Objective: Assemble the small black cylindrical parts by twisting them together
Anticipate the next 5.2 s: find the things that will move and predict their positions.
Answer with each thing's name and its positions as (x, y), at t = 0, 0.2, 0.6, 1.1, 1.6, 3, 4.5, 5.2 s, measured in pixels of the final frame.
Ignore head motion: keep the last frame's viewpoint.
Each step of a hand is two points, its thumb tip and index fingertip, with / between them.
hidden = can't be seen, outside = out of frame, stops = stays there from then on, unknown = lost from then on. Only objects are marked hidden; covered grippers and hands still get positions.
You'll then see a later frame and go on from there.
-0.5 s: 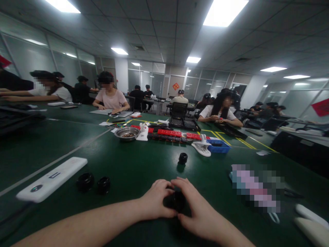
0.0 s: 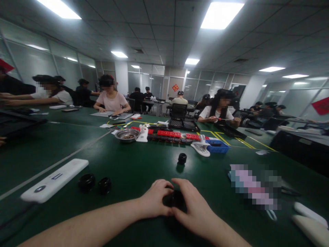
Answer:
right hand: (178, 208)/(171, 184) (177, 203)/(174, 180) (176, 203)/(175, 181) (175, 198)/(176, 178) (175, 203)/(177, 178) (174, 205)/(174, 181) (175, 200)/(174, 180) (177, 208)/(169, 184)

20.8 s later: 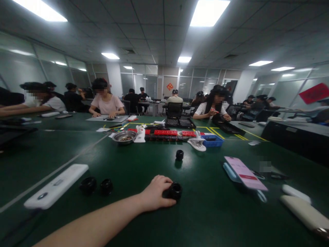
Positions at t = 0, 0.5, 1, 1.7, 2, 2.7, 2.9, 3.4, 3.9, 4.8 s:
black cylindrical threaded part: (173, 191) (182, 194) stops

